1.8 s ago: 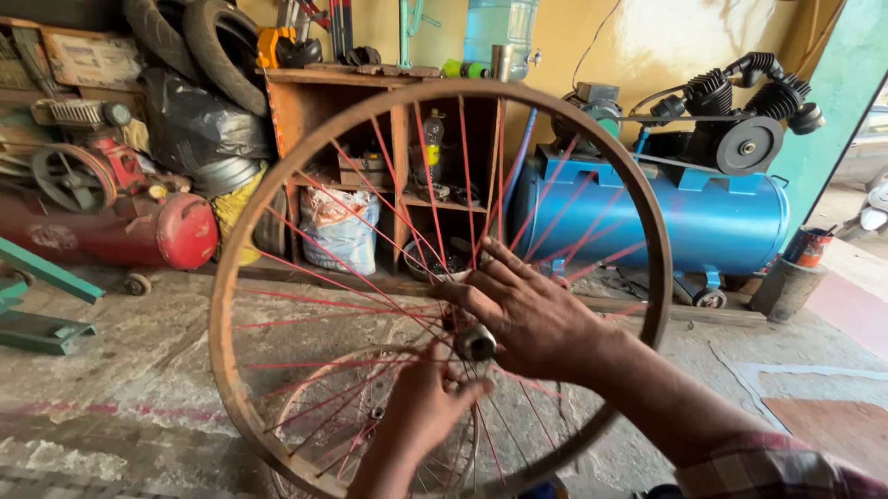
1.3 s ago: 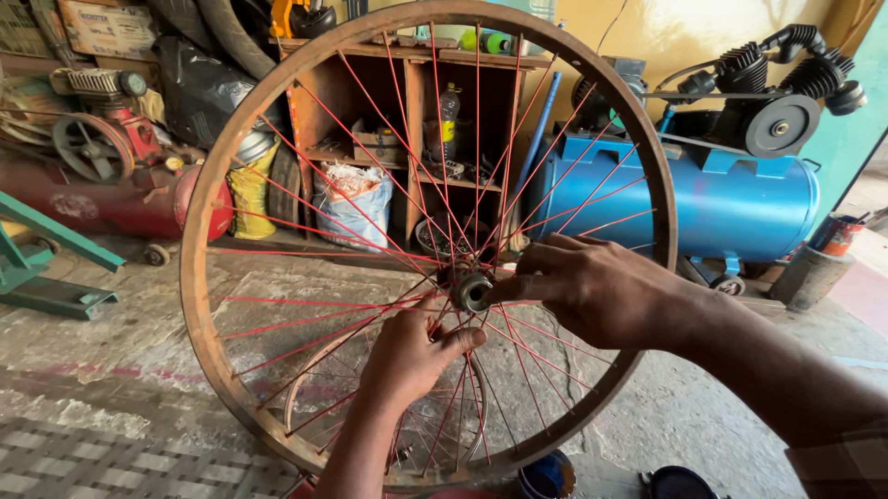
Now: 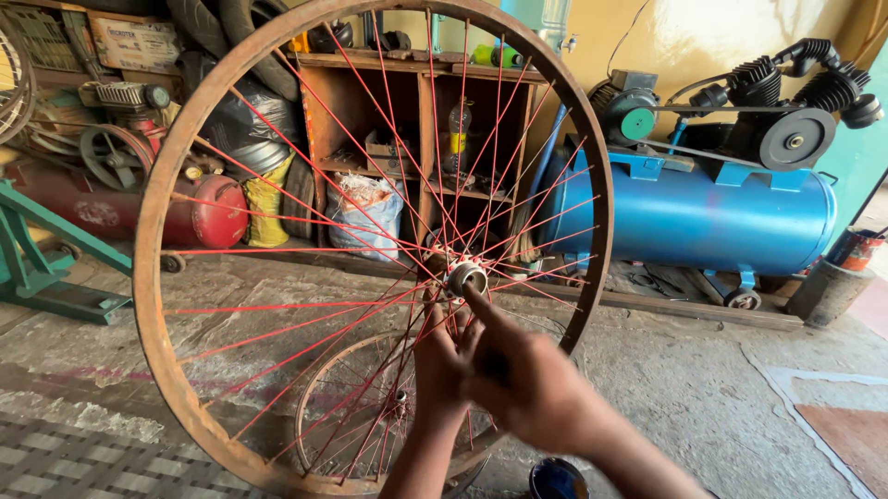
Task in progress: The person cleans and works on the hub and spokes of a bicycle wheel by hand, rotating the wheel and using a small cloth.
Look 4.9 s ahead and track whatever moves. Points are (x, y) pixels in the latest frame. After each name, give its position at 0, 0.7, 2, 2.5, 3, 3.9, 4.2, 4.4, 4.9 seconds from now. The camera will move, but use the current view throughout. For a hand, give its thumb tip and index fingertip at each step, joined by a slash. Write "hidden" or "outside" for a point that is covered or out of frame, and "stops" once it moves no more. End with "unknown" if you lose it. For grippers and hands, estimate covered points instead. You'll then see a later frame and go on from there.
rusty bicycle wheel with red spokes: (447, 269) (447, 268) (412, 271) (511, 300) (570, 370) (577, 390) stops
rusty bicycle wheel with red spokes: (397, 406) (397, 406) (397, 406) (397, 406) (397, 406) (397, 406) (397, 406) (406, 396) (429, 339)
left hand: (479, 316)/(443, 283) (488, 319)/(483, 334) (465, 296)/(457, 302) (496, 356)/(482, 340) (454, 397)/(439, 379) (448, 372)/(432, 349) (418, 371)/(399, 352) (406, 371)/(389, 353) (402, 387)/(379, 364)
right hand: (476, 389)/(472, 285) (502, 341)/(472, 277) (493, 448)/(529, 340) (552, 380)/(582, 335) (580, 428)/(614, 402) (454, 433)/(461, 401) (441, 472)/(445, 426) (442, 449)/(446, 412) (485, 373)/(486, 344)

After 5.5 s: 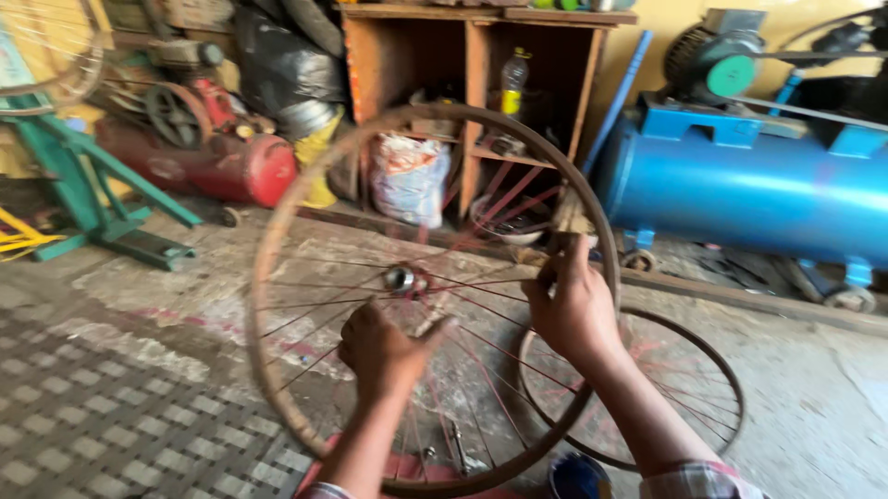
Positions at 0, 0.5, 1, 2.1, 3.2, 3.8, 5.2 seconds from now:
rusty bicycle wheel with red spokes: (413, 283) (415, 291) (443, 295) (473, 274) (501, 267) (494, 260) (489, 258)
left hand: (453, 326)/(378, 309) (446, 302)/(416, 311) (456, 310)/(438, 306) (481, 298)/(455, 294) (493, 303)/(474, 291) (486, 297)/(466, 289) (477, 294)/(464, 286)
right hand: (528, 282)/(562, 248) (650, 346)/(658, 321) outside/(586, 479) (633, 321)/(644, 287) (539, 322)/(519, 272) (554, 317)/(546, 255) (510, 353)/(534, 269)

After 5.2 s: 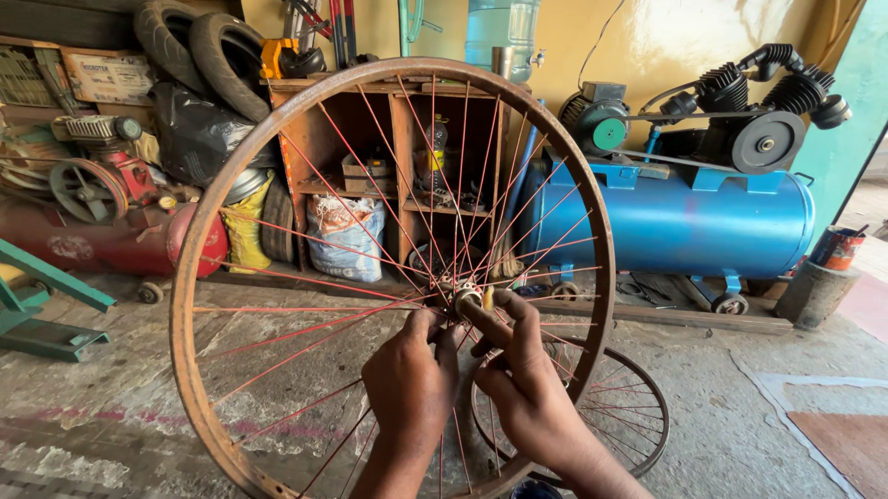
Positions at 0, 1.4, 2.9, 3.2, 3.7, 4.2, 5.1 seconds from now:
rusty bicycle wheel with red spokes: (455, 297) (450, 316) (470, 333) (432, 349) (442, 366) (441, 368) (437, 360)
left hand: (452, 328)/(439, 323) (452, 339)/(432, 336) (457, 413)/(411, 344) (449, 422)/(413, 385) (446, 414)/(407, 384) (440, 417)/(402, 387) (452, 411)/(411, 386)
right hand: (488, 377)/(498, 299) (521, 371)/(485, 322) (456, 378)/(533, 302) (440, 394)/(487, 314) (466, 422)/(473, 359) (465, 410)/(465, 365) (459, 404)/(458, 354)

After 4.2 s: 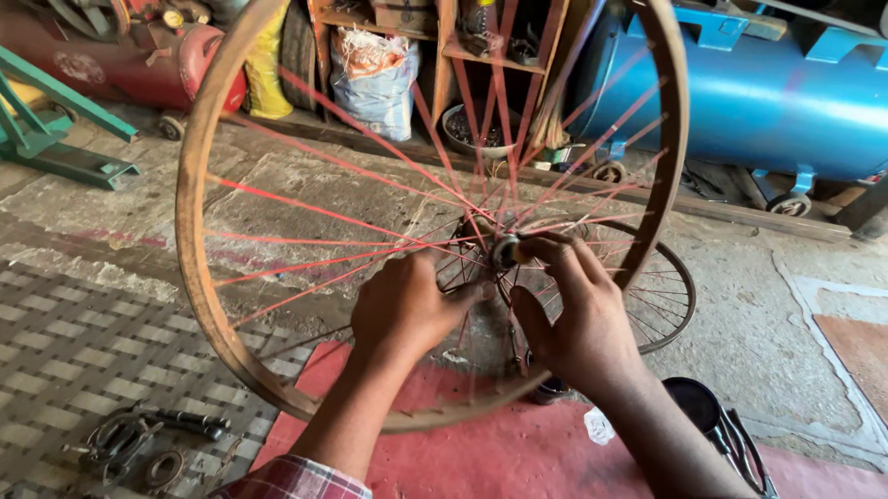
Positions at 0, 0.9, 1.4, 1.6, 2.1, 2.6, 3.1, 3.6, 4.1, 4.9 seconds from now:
rusty bicycle wheel with red spokes: (490, 244) (487, 235) (488, 233) (490, 235) (484, 232) (479, 227) (483, 233) (482, 234) (487, 240) (486, 248)
left hand: (481, 293)/(440, 257) (497, 290)/(450, 258) (502, 287)/(456, 249) (501, 289)/(456, 251) (497, 284)/(444, 248) (498, 279)/(445, 240) (495, 286)/(446, 244) (492, 287)/(437, 252) (495, 290)/(427, 277) (488, 299)/(430, 283)
right hand: (516, 292)/(524, 244) (511, 286)/(519, 232) (504, 288)/(508, 240) (506, 290)/(506, 242) (532, 290)/(544, 213) (526, 295)/(541, 219) (551, 279)/(540, 232) (562, 284)/(532, 239) (568, 287)/(515, 240) (556, 285)/(543, 231)

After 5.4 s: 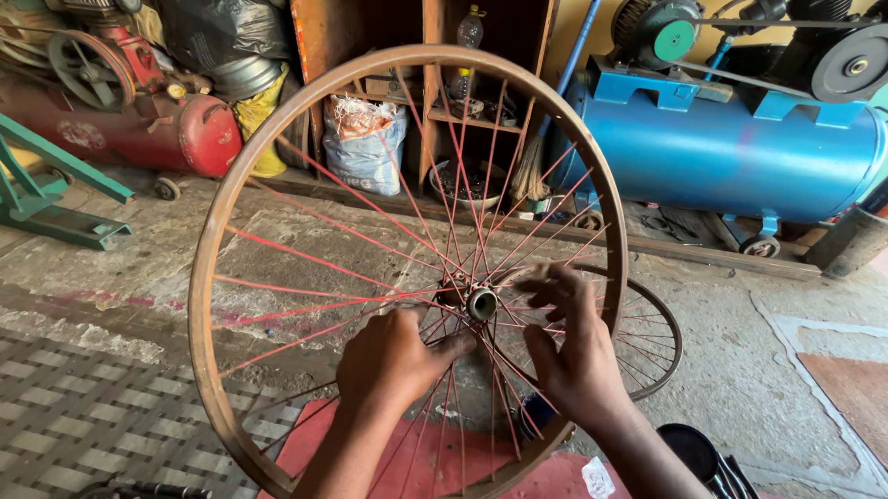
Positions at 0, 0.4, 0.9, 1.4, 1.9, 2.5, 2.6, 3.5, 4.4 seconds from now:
rusty bicycle wheel with red spokes: (466, 298) (473, 312) (510, 286) (537, 272) (467, 257) (462, 259) (462, 261) (463, 270) (464, 269)
left hand: (473, 345)/(419, 315) (465, 358)/(410, 316) (485, 302)/(449, 278) (523, 344)/(494, 281) (468, 316)/(424, 271) (461, 315)/(415, 279) (458, 320)/(412, 292) (456, 326)/(414, 309) (459, 326)/(416, 297)
right hand: (528, 326)/(546, 266) (480, 383)/(507, 277) (481, 325)/(547, 245) (502, 286)/(648, 220) (536, 288)/(606, 207) (509, 337)/(487, 276) (519, 330)/(498, 274) (543, 318)/(504, 281) (531, 318)/(511, 270)

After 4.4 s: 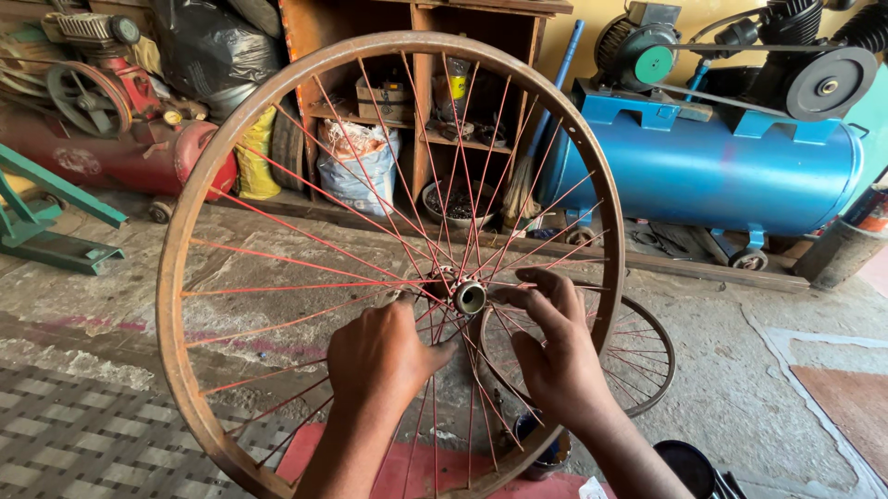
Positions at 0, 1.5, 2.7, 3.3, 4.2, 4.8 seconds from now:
rusty bicycle wheel with red spokes: (455, 291) (424, 251) (527, 268) (518, 267) (454, 256) (459, 253)
left hand: (451, 348)/(408, 319) (427, 282)/(425, 307) (260, 253)/(317, 257) (497, 349)/(473, 296) (460, 290)/(469, 317) (464, 295)/(451, 272)
right hand: (522, 339)/(500, 292) (627, 281)/(659, 243) (538, 307)/(629, 248) (514, 300)/(592, 235) (490, 336)/(492, 252) (479, 328)/(480, 257)

